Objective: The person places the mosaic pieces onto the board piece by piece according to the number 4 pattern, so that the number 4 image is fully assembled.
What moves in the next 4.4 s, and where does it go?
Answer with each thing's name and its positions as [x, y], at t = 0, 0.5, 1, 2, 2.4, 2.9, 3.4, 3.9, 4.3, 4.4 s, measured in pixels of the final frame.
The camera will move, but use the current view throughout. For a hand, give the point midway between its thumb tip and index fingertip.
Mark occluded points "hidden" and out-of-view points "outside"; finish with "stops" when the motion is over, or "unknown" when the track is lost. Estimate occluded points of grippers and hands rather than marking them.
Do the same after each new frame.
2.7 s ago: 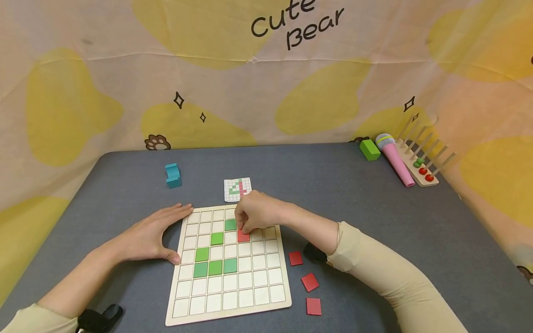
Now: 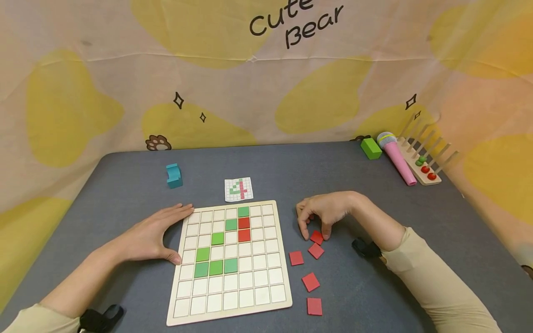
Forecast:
red square mosaic tile: [317, 238] [312, 236] [305, 230] [263, 232] [246, 238] [245, 249] stops
right hand: [314, 241] [311, 238] [301, 227] [258, 229] [242, 235] [242, 244] [241, 245] [240, 246] [244, 239] [250, 235]

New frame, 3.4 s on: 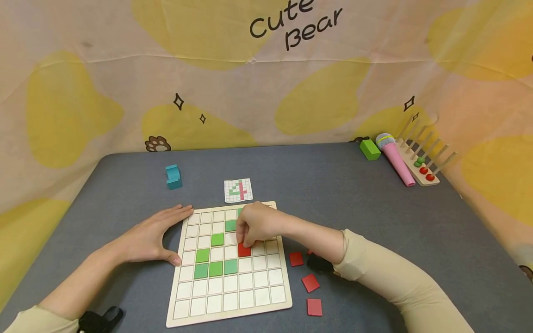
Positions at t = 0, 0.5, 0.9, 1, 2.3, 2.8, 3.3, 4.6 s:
red square mosaic tile: [297, 259] [297, 259] [297, 259] [297, 259] [297, 259] [296, 258] [297, 254] [257, 245]
right hand: [241, 246] [240, 247] [244, 240] [250, 236] [292, 256] [294, 259] [296, 252] [252, 245]

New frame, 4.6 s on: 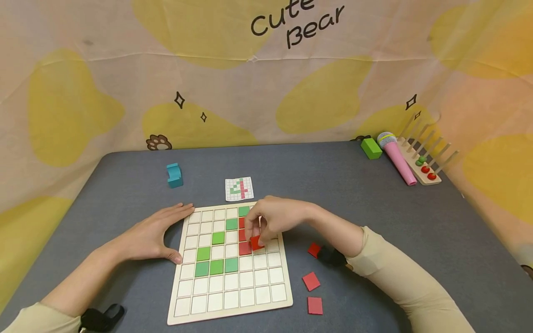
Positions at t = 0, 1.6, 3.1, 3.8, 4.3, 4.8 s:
red square mosaic tile: [257, 243] [245, 265] stops
right hand: [253, 244] [244, 261] [304, 245] [311, 254] [313, 253] [308, 244]

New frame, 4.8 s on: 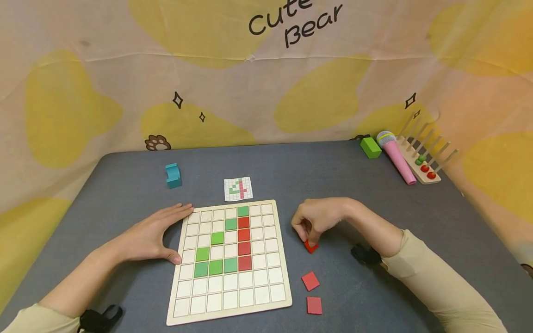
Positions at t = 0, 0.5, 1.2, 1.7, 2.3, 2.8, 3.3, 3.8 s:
red square mosaic tile: [311, 246] [288, 241] [251, 258] [246, 275] stops
right hand: [307, 244] [282, 241] [247, 253] [242, 270] [243, 275] [244, 270] [260, 259] [285, 265]

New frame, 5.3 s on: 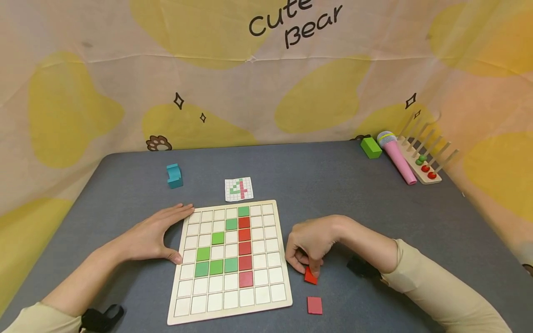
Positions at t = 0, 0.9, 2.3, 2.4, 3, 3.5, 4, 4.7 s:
red square mosaic tile: [311, 276] [279, 270] [247, 294] stops
right hand: [309, 276] [278, 270] [241, 292] [241, 294] [238, 294] [250, 284] [298, 289] [315, 306]

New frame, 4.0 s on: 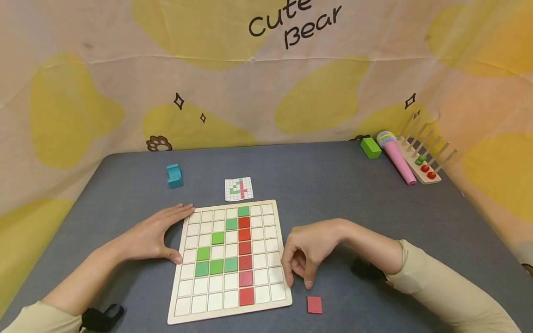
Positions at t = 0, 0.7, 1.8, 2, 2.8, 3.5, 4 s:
red square mosaic tile: [314, 304] [314, 304] [298, 284] [281, 276] [251, 256] [259, 260] [260, 263]
right hand: [297, 289] [314, 305] [294, 281] [275, 275] [246, 254] [255, 257] [256, 258]

